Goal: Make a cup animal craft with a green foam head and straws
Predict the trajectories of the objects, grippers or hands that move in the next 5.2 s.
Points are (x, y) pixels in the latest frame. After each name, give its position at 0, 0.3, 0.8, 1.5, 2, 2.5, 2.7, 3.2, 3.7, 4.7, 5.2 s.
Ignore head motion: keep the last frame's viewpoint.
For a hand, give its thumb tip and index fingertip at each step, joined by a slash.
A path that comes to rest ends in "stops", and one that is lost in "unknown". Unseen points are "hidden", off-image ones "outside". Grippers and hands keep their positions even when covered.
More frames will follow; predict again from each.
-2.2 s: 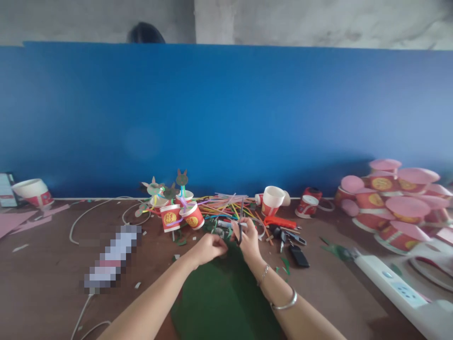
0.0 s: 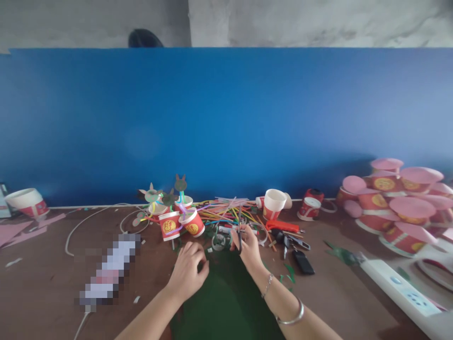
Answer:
black-handled scissors: (239, 236) (239, 237) (239, 237) (240, 238) (240, 239) (240, 239) (245, 247) (245, 248) (246, 251) (250, 263) (250, 263)
red paper cup with purple straws: (193, 222) (193, 222) (193, 222) (193, 222) (193, 222) (193, 222) (192, 223) (196, 226) (213, 233) (224, 241) (221, 258)
left hand: (204, 260)/(204, 266) (210, 269)/(216, 261) (217, 279)/(224, 277) (199, 253)/(209, 247) (225, 283)/(236, 271) (217, 272)/(227, 261) (193, 241)/(193, 223) (193, 226)/(198, 220) (210, 228)/(211, 234) (191, 210)/(190, 203) (220, 223)/(226, 229)
right hand: (231, 230)/(237, 231) (231, 231)/(236, 232) (231, 231)/(237, 231) (233, 229)/(242, 234) (232, 230)/(241, 241) (235, 237)/(245, 242) (247, 253)/(250, 250) (253, 259)/(248, 251) (231, 211)/(227, 222) (239, 230)/(239, 235) unknown

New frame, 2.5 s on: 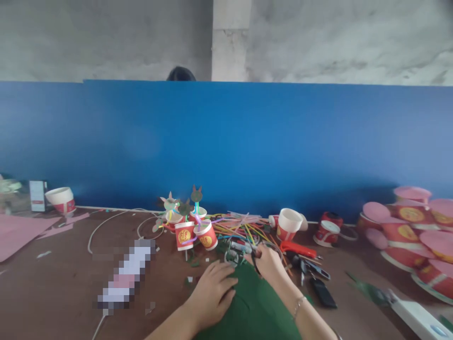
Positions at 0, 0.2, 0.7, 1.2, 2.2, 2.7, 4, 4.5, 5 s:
black-handled scissors: (254, 258) (259, 267) (259, 269) (261, 272) (270, 283) stops
red paper cup with purple straws: (206, 234) (206, 236) (210, 239) (228, 247) (238, 258) (236, 275) (236, 270) (241, 258) (242, 252)
left hand: (230, 291)/(240, 280) (207, 254)/(209, 236) (208, 238)/(213, 233) (227, 242)/(227, 249) (210, 222)/(207, 215) (237, 238)/(242, 245) (229, 240)/(237, 240) (233, 244)/(234, 243) (234, 239)/(237, 239)
right hand: (248, 256)/(259, 262) (261, 274)/(263, 272) (266, 283)/(261, 272) (248, 227)/(243, 238) (255, 247)/(255, 253) unknown

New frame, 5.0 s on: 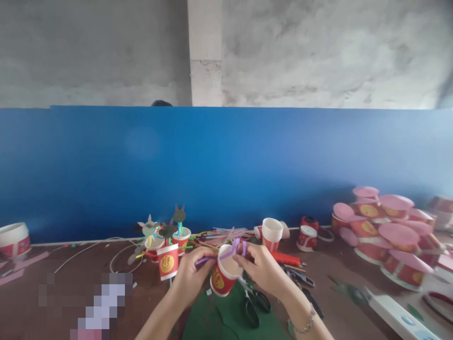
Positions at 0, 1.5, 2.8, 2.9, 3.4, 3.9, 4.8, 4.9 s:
red paper cup with purple straws: (226, 272) (232, 296) (227, 323) (227, 325) (224, 313) (218, 307) (209, 294) (209, 292)
left hand: (215, 259)/(220, 258) (223, 271)/(226, 286) (220, 292)/(223, 304) (221, 293)/(223, 305) (225, 269)/(226, 285) (232, 271)/(237, 259) (216, 253)/(217, 256) (215, 251)/(216, 255)
right hand: (235, 255)/(240, 263) (235, 274)/(245, 280) (238, 300)/(232, 302) (236, 301)/(231, 303) (227, 275)/(232, 281) (222, 278)/(230, 282) (260, 300)/(248, 285) (261, 304)/(249, 287)

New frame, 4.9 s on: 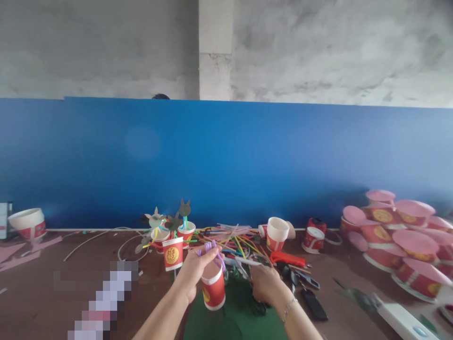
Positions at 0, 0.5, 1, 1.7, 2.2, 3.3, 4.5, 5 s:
black-handled scissors: (256, 298) (252, 278) (238, 271) (234, 271) (240, 269) (233, 275) (242, 295) (242, 295)
red paper cup with purple straws: (213, 286) (203, 285) (203, 282) (201, 281) (199, 282) (213, 289) (215, 287) (219, 273)
left hand: (220, 247)/(221, 251) (220, 248)/(219, 257) (218, 253)/(210, 269) (216, 255)/(202, 266) (217, 249)/(214, 260) (218, 248)/(217, 252) (219, 248)/(219, 250) (210, 238)/(215, 234)
right hand: (263, 301)/(252, 284) (261, 283)/(247, 272) (236, 280)/(237, 269) (229, 279)/(231, 276) (239, 274)/(237, 269) (229, 270)/(227, 276) (228, 261)/(223, 263) (229, 247)/(230, 258)

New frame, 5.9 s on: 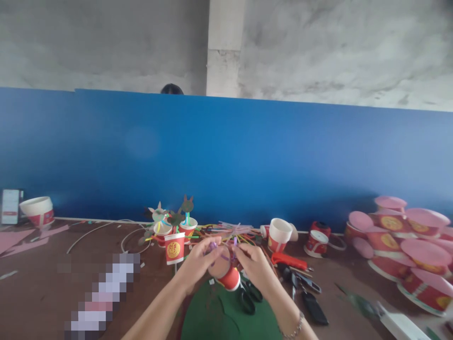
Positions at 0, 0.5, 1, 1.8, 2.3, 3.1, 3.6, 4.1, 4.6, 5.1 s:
red paper cup with purple straws: (224, 269) (214, 262) (204, 270) (201, 272) (196, 268) (197, 266) (214, 274) (214, 287) (217, 274) (200, 273)
left hand: (222, 247)/(222, 237) (212, 243)/(214, 239) (208, 245)/(207, 233) (209, 257)/(211, 249) (201, 243)/(201, 237) (201, 242)/(202, 239) (212, 245)/(214, 238) (213, 253)/(215, 241) (217, 247)/(217, 244) (204, 248)/(202, 248)
right hand: (232, 245)/(233, 261) (233, 253)/(228, 259) (231, 275)/(226, 283) (231, 279)/(225, 278) (252, 288)/(243, 284) (241, 266)/(236, 269) (205, 286)/(214, 241) (208, 285)/(211, 256) (211, 280)/(217, 240) (239, 260)/(233, 263)

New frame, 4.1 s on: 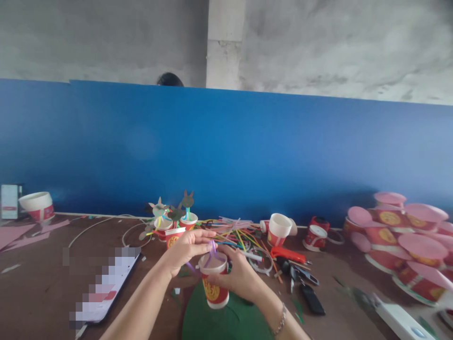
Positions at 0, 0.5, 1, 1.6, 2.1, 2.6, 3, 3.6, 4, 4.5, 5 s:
red paper cup with purple straws: (215, 280) (217, 267) (200, 267) (199, 262) (203, 264) (202, 265) (203, 266) (201, 261) (201, 257) (200, 253) (200, 253)
white tape strip: (263, 265) (263, 265) (263, 265) (263, 265) (258, 261) (253, 257) (250, 254) (241, 237) (238, 250) (236, 255) (236, 255)
left hand: (214, 247)/(216, 235) (218, 241)/(217, 239) (204, 242)/(203, 243) (201, 241)/(201, 240) (203, 244)/(202, 241) (205, 240)/(204, 239) (203, 234)/(206, 231) (219, 248)/(231, 237) (223, 249)/(228, 239) (229, 257)/(239, 250) (228, 258)/(238, 249)
right hand: (209, 278)/(212, 250) (212, 273)/(218, 235) (239, 254)/(233, 257) (229, 274)/(222, 266) (247, 258)/(241, 252) (263, 259)/(256, 257) (260, 259)/(256, 262) (246, 237)/(249, 248) (247, 253)/(246, 259) (235, 258)/(239, 271) (238, 257)/(244, 270)

